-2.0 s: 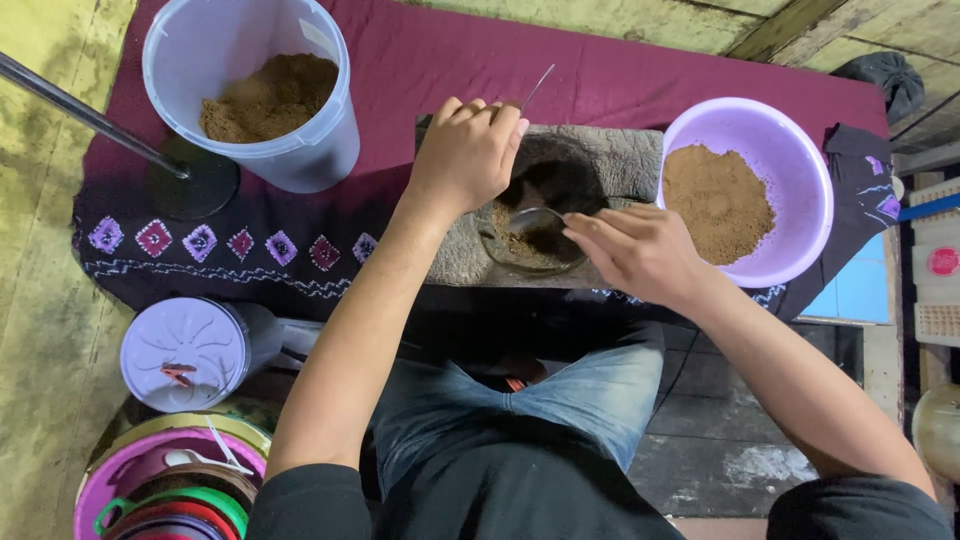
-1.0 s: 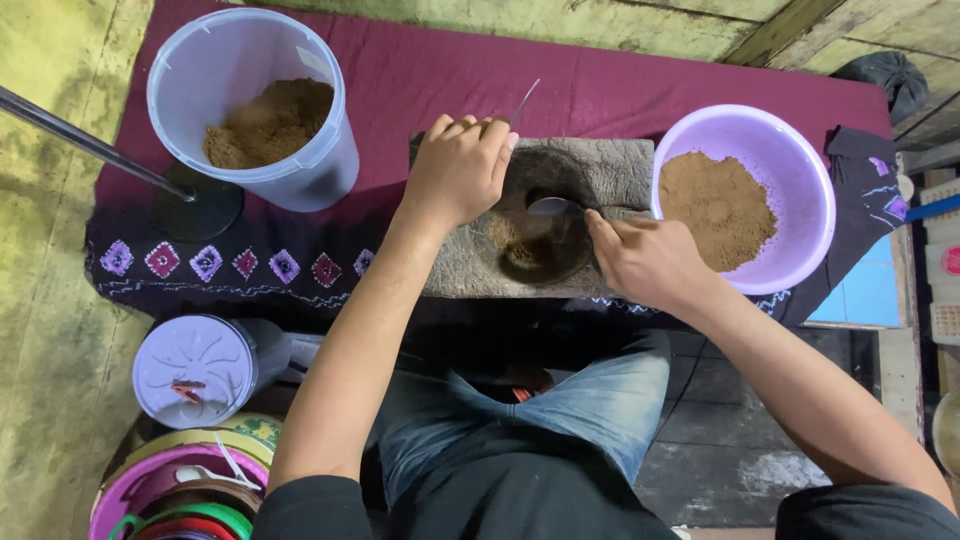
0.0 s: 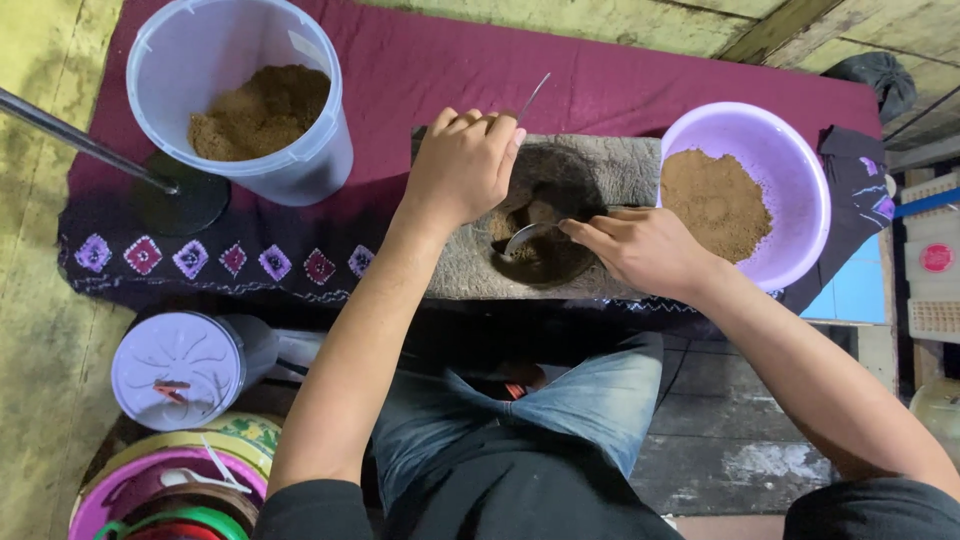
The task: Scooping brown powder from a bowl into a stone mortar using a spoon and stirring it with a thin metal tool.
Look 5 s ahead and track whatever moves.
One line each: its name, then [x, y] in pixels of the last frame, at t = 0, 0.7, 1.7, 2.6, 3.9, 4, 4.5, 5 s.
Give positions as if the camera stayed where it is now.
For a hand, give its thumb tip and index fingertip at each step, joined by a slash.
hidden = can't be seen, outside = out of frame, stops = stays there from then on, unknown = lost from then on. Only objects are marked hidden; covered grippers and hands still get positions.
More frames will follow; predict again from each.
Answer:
metal spoon: [543, 228] [550, 233] [545, 255] [599, 229] [681, 209] [643, 205] [566, 169] [558, 172]
thin metal tool: [530, 100] [527, 102] [528, 104] [519, 102] [510, 98] [514, 100] [524, 99] [531, 126]
left hand: [516, 139]/[508, 144] [519, 134]/[507, 142] [518, 133]/[506, 143] [524, 137]/[500, 141] [518, 129]/[493, 134] [525, 130]/[498, 137] [527, 130]/[498, 136] [536, 139]/[511, 144]
right hand: [594, 237]/[569, 226] [619, 249]/[578, 227] [573, 253]/[570, 251] [632, 239]/[630, 235] [738, 246]/[723, 224] [690, 234]/[673, 218] [590, 170]/[600, 181] [573, 169]/[581, 185]

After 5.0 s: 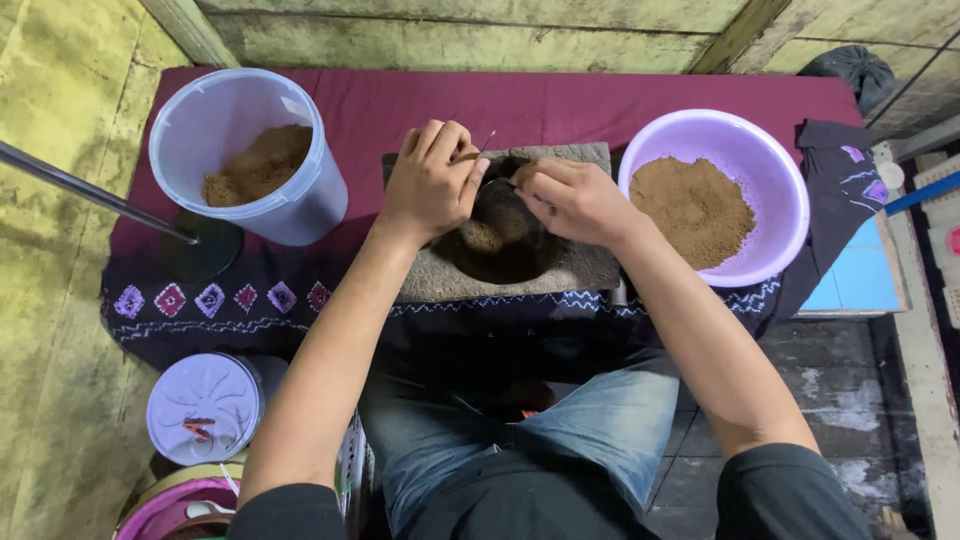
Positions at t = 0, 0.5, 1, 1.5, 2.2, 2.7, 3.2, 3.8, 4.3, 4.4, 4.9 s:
metal spoon: [507, 186] [510, 183] [517, 209] [525, 180] [513, 207] [509, 189] [509, 203] [519, 203] [518, 207] [521, 207] [525, 213]
thin metal tool: [480, 150] [477, 193] [466, 245] [464, 254] [462, 246] [462, 233] [472, 217] [470, 215] [474, 212] [473, 214] [469, 222]
left hand: [485, 160]/[466, 168] [474, 192]/[478, 199] [457, 250]/[467, 242] [459, 247]/[472, 243] [455, 242]/[457, 249] [450, 231]/[462, 236] [457, 226]/[467, 228] [460, 212]/[465, 220] [464, 215]/[473, 211] stops
right hand: [520, 183]/[529, 196] [518, 184]/[527, 190] [506, 211]/[507, 211] [515, 191]/[514, 178] [517, 210]/[497, 211] [517, 187]/[497, 193] [508, 199]/[486, 203] [511, 196]/[503, 198] [513, 198]/[496, 201] [521, 202]/[500, 203] [529, 200]/[503, 203]

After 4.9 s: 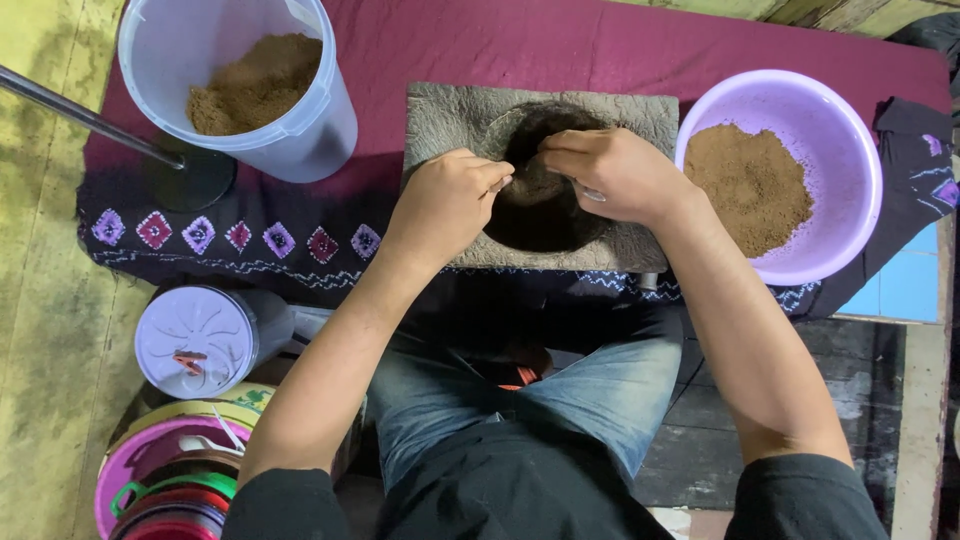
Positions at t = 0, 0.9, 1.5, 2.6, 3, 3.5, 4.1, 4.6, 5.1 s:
metal spoon: [570, 180] [581, 170] [584, 172] [584, 178] [581, 179] [574, 208] [558, 196] [552, 216] [554, 210]
thin metal tool: [502, 183] [498, 176] [509, 193] [510, 195] [496, 178] [486, 162] [476, 155] [474, 148] [527, 76]
left hand: [493, 177]/[513, 174] [501, 174]/[514, 171] [496, 187]/[508, 194] [498, 189]/[506, 198] [499, 179]/[500, 183] [495, 163]/[498, 168] [488, 160]/[492, 166] [490, 156]/[493, 164] [533, 94]/[507, 119]
right hand: [577, 165]/[546, 165] [587, 159]/[567, 158] [573, 154]/[561, 155] [561, 156]/[547, 150] [563, 162]/[564, 164] [561, 180]/[572, 189] [556, 180]/[552, 155] [556, 190]/[547, 153] [562, 188]/[548, 141]

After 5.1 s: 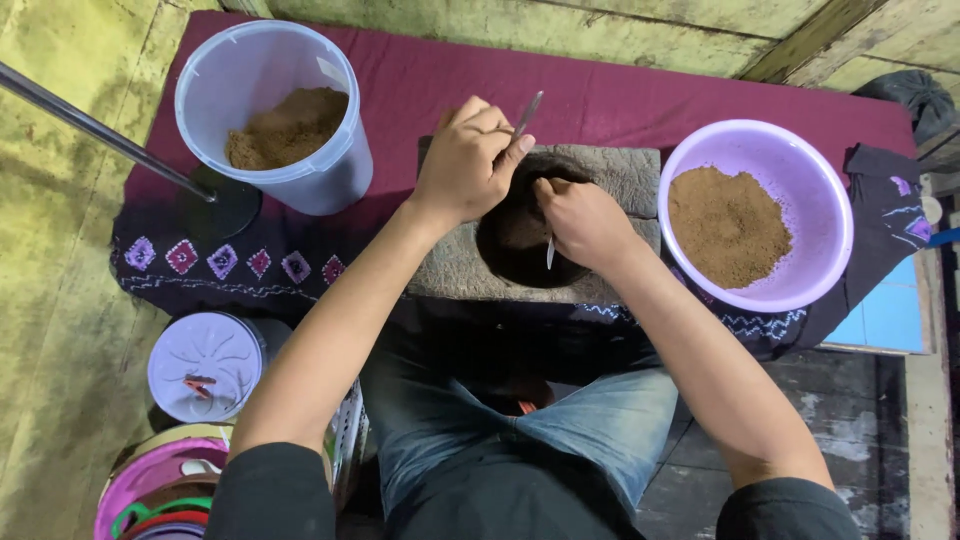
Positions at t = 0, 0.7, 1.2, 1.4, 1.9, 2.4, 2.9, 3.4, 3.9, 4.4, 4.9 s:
metal spoon: [550, 240] [547, 252] [546, 253] [550, 260] [548, 268] [557, 261] [549, 261] [552, 262] [554, 268] [550, 271] [557, 277]
left hand: [529, 138]/[506, 159] [525, 136]/[511, 138] [524, 135]/[509, 142] [523, 135]/[508, 144] [524, 138]/[509, 145] [524, 141]/[513, 139] [525, 144]/[514, 144] [526, 142]/[511, 151] stops
right hand: [557, 221]/[544, 179] [557, 222]/[532, 181] [558, 224]/[528, 186] [553, 232]/[517, 199] [543, 237]/[511, 214] [529, 235]/[513, 223] [555, 223]/[544, 206] [570, 243]/[552, 212] [564, 231]/[545, 216] [563, 241]/[540, 217] [535, 252]/[519, 240]

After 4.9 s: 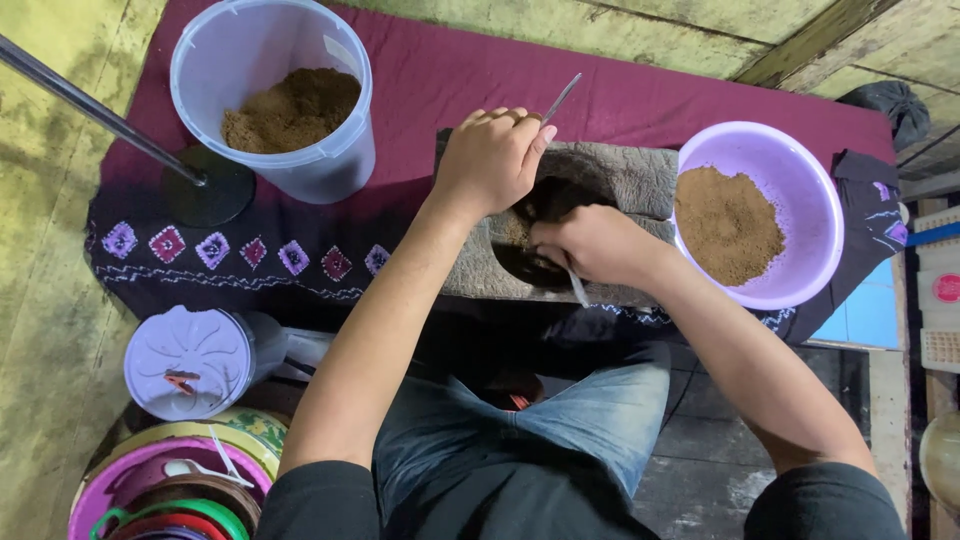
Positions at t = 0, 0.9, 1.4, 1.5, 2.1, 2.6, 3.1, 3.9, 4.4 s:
metal spoon: [570, 273] [585, 257] [595, 242] [601, 238] [587, 200] [595, 227] [595, 238] [579, 244] [568, 249]
right hand: [549, 247]/[532, 235] [551, 237]/[552, 243] [554, 236]/[538, 214] [569, 224]/[550, 210] [594, 212]/[589, 203] [607, 228]/[608, 226] [609, 248]/[607, 243] [591, 260]/[590, 255] [584, 256]/[581, 253]

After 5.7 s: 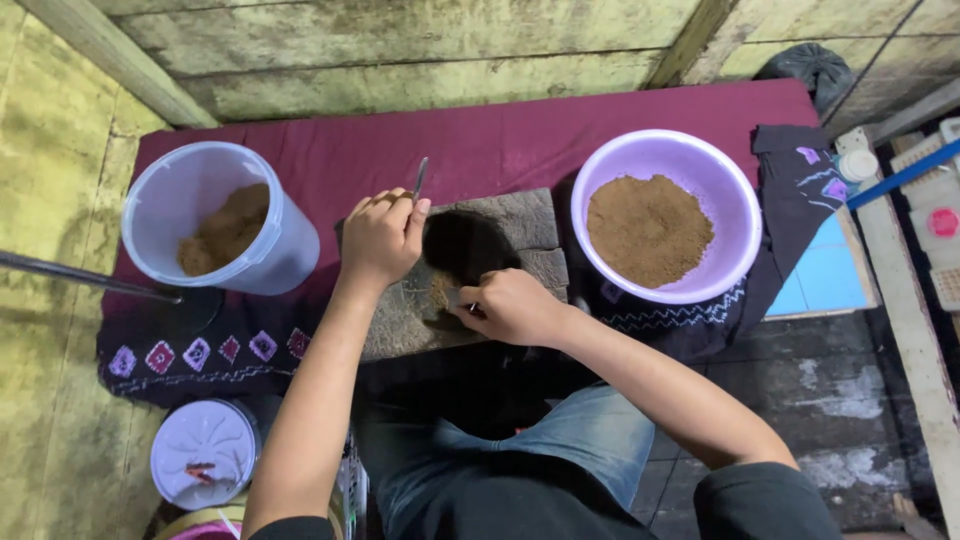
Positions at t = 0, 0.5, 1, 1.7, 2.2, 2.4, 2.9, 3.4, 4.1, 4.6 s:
metal spoon: [468, 303] [488, 283] [719, 232] [715, 233] [517, 270] [462, 279] [439, 299] [460, 274] [464, 284] [467, 282]
right hand: [461, 313]/[471, 309] [488, 285]/[493, 292] [720, 231]/[713, 236] [726, 255]/[719, 243] [565, 296]/[547, 278] [472, 291]/[464, 282] [447, 321]/[436, 310] [466, 295]/[458, 286] [483, 291]/[482, 289] [488, 293]/[486, 292]

